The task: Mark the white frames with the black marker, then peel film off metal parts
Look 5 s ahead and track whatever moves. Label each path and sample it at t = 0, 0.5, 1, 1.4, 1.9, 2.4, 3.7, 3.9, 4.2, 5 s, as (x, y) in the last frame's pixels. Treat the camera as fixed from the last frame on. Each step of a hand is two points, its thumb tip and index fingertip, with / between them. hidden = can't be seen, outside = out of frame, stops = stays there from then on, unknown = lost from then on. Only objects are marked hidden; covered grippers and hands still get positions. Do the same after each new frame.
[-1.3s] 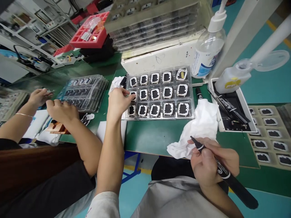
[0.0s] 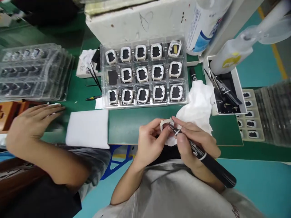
black marker: (203, 156) (201, 152) (198, 157) (196, 156) (200, 154) (199, 152) (202, 153) (203, 154) (205, 153) (203, 152)
left hand: (174, 126)/(172, 126) (171, 127)/(171, 127) (170, 127)/(170, 129) stops
right hand: (176, 135)/(179, 132) (173, 130)/(173, 127) (173, 131)/(172, 131) (173, 131)/(172, 131) (174, 129)/(174, 132) (174, 129)/(175, 132) (175, 128)/(176, 131) (175, 128)/(175, 131) (177, 130)/(178, 133) (176, 129)/(176, 130)

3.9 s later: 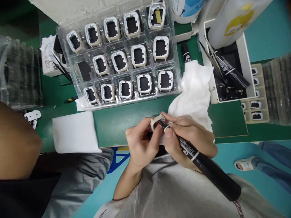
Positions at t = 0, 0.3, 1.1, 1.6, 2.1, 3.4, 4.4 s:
black marker: (200, 160) (202, 160) (199, 158) (199, 158) (200, 161) hidden (211, 160)
white watch frame: (158, 123) (157, 123) (157, 123) (157, 123) (157, 123) (139, 121) (147, 115)
left hand: (162, 125)/(161, 128) (166, 125)/(161, 127) (162, 124)/(161, 128) (162, 125)/(162, 127) (163, 123)/(162, 125) (147, 116)/(150, 116) (156, 110)/(152, 115)

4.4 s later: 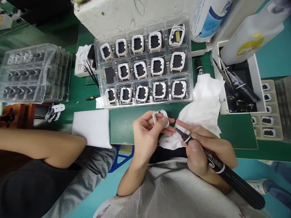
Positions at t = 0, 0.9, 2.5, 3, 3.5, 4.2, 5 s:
black marker: (219, 167) (223, 168) hidden hidden (216, 164) (208, 160) (203, 164)
white watch frame: (161, 119) (160, 120) (108, 71) (109, 73) stops
white watch frame: (124, 71) (124, 71) (124, 71) (121, 65) (169, 124) stops
left hand: (168, 115)/(164, 119) (168, 119)/(166, 118) (107, 69)/(108, 74) (126, 66)/(121, 69) (179, 125)/(174, 122) (175, 127)/(174, 122) (172, 128)/(173, 123)
right hand: (184, 139)/(182, 145) (191, 141)/(190, 142) unknown

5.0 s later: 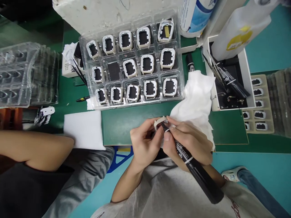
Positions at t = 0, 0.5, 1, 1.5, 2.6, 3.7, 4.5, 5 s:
black marker: (192, 162) (198, 159) (195, 160) (197, 160) (195, 161) (203, 160) (201, 166) (200, 165)
left hand: (164, 127)/(165, 122) (165, 126)/(165, 122) (164, 127)/(164, 122) (165, 127)/(164, 122) (165, 127)/(164, 122) (167, 126)/(164, 121) (165, 129)/(159, 120) (164, 127)/(158, 121)
right hand: (166, 132)/(162, 133) (170, 130)/(168, 133) (167, 132)/(166, 135) (169, 130)/(166, 132) (167, 133)/(166, 135) (171, 133)/(170, 134) (172, 138)/(167, 136) (169, 138)/(167, 139)

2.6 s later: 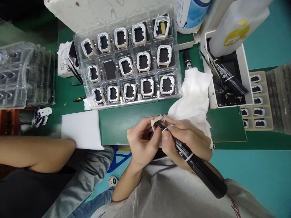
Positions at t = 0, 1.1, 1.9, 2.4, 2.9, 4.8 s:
black marker: (192, 159) (200, 158) (198, 164) (196, 164) (196, 161) (206, 158)
white watch frame: (158, 123) (157, 124) (152, 122) (153, 122) (152, 121) (107, 65)
left hand: (163, 126)/(162, 120) (165, 124)/(162, 120) (163, 128)/(157, 119) (162, 126)/(155, 120) (163, 123)/(157, 119) (109, 63)/(104, 65)
right hand: (164, 132)/(163, 133) (169, 132)/(167, 132) (169, 136)/(164, 134) (166, 136)/(164, 138) (164, 135)/(162, 136) (171, 134)/(172, 136)

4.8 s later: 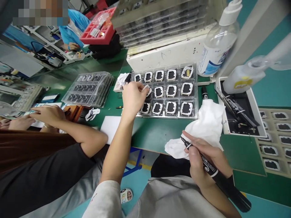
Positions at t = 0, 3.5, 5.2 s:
black marker: (215, 173) (239, 217) (198, 155)
right hand: (185, 147)/(186, 148) (228, 184)/(231, 165) (272, 137)/(261, 125)

